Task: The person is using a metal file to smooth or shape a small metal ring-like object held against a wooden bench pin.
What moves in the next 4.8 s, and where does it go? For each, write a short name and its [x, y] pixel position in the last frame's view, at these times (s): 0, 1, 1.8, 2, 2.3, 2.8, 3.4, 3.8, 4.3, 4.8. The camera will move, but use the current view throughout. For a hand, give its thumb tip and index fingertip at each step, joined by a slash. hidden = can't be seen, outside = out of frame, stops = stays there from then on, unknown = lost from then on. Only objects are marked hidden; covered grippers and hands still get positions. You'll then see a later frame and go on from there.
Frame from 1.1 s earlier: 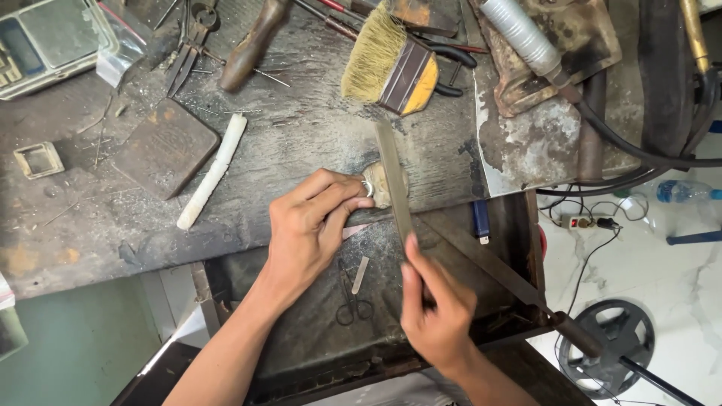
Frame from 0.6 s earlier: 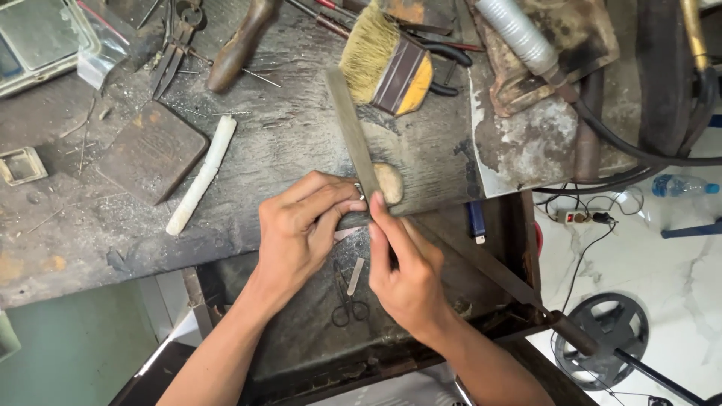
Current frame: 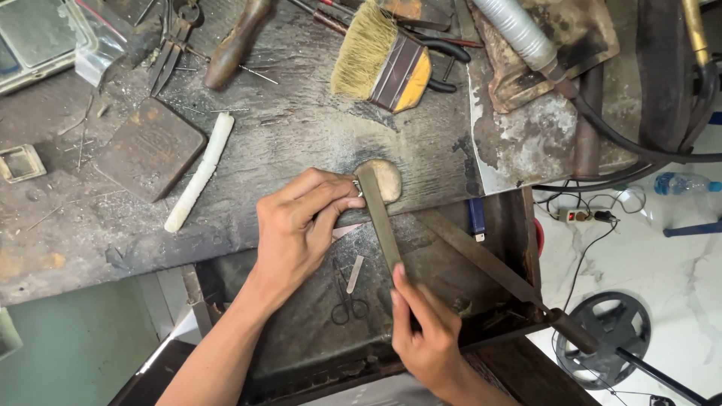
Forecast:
flat metal file: [387, 241] [360, 151] [355, 146] [374, 182] [388, 248] [382, 186] [353, 160] [406, 230] [416, 204] [398, 243]
right hand: [392, 291]/[398, 268] [375, 229]/[372, 204] [373, 228]/[375, 199] [384, 252]/[388, 225] [392, 295]/[397, 273] [390, 261]/[394, 231] [382, 234]/[378, 201] [411, 290]/[416, 259] [416, 287]/[425, 251] [404, 303]/[407, 272]

